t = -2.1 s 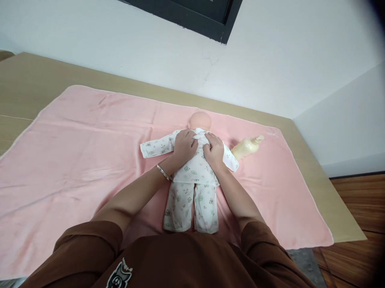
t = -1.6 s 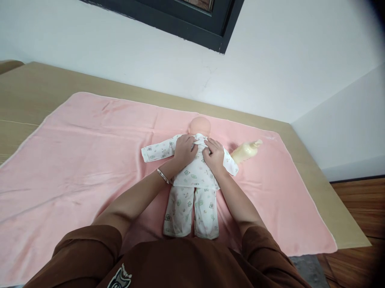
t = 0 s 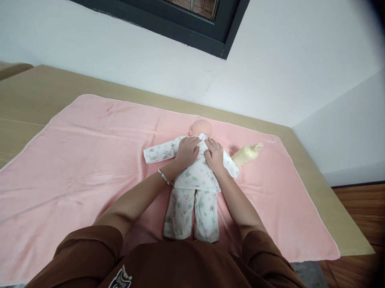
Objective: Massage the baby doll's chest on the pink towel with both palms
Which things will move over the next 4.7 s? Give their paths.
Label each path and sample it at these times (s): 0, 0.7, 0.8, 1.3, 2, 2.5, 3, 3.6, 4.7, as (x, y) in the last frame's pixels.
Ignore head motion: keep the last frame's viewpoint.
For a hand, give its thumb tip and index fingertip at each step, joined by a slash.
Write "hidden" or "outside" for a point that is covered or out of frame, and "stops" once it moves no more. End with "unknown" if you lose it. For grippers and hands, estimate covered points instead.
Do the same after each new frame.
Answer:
right hand: (207, 150)/(203, 140) (207, 150)/(203, 142) (207, 150)/(204, 144) (207, 150)/(205, 145) (206, 149)/(207, 139) (207, 150)/(205, 139) (206, 149)/(208, 136) (197, 156)/(194, 145) (198, 154)/(198, 142)

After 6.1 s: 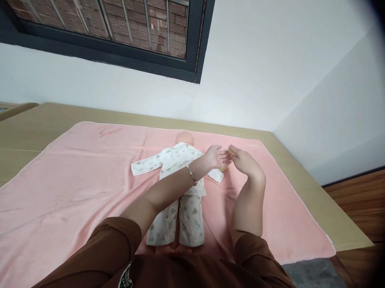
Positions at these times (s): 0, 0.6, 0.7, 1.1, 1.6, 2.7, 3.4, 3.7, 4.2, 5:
left hand: (222, 148)/(229, 150) (206, 160)/(214, 165) (201, 161)/(210, 165) (178, 147)/(200, 148) (194, 157)/(206, 153) (191, 153)/(200, 151) (174, 141)/(181, 143) (176, 144)/(181, 149) (173, 146)/(179, 146) (169, 144)/(178, 145)
right hand: (233, 155)/(227, 149) (229, 153)/(225, 148) (220, 154)/(220, 146) (163, 193)/(166, 160) (176, 184)/(181, 154) (174, 174)/(177, 147) (181, 158)/(186, 145) (183, 159)/(183, 149) (179, 162)/(181, 151) (180, 164)/(176, 160)

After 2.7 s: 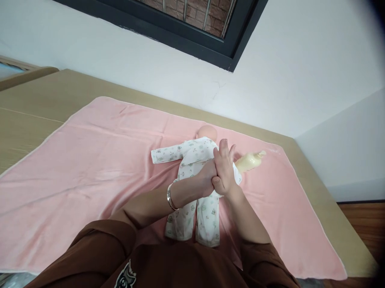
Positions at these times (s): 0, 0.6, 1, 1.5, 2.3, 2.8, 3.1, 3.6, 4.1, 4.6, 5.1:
left hand: (224, 153)/(232, 152) (200, 134)/(206, 137) (202, 137)/(205, 144) (197, 139)/(202, 139) (194, 136)/(201, 139) (195, 136)/(202, 139) (195, 137)/(202, 140) (197, 139)/(203, 141) (203, 148)/(203, 143) (205, 150)/(204, 142) (203, 149)/(203, 147)
right hand: (203, 172)/(212, 145) (205, 153)/(211, 140) (206, 155)/(206, 144) (201, 157)/(204, 145) (202, 159)/(198, 154) (202, 159)/(198, 154) (201, 158)/(200, 148) (213, 154)/(209, 149) (214, 151)/(213, 145) (211, 149)/(210, 143) (212, 151)/(211, 147)

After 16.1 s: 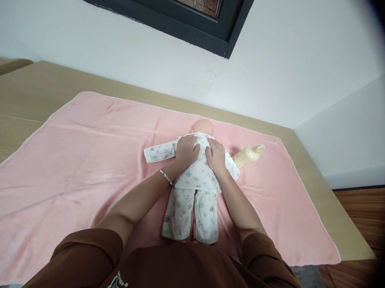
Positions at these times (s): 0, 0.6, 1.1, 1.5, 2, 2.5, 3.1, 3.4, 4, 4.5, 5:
right hand: (208, 147)/(207, 139) (209, 148)/(207, 138) (209, 148)/(205, 140) (209, 149)/(205, 140) (209, 150)/(205, 140) (210, 149)/(206, 140) (211, 149)/(208, 143) (211, 147)/(209, 138) (200, 152)/(200, 140) stops

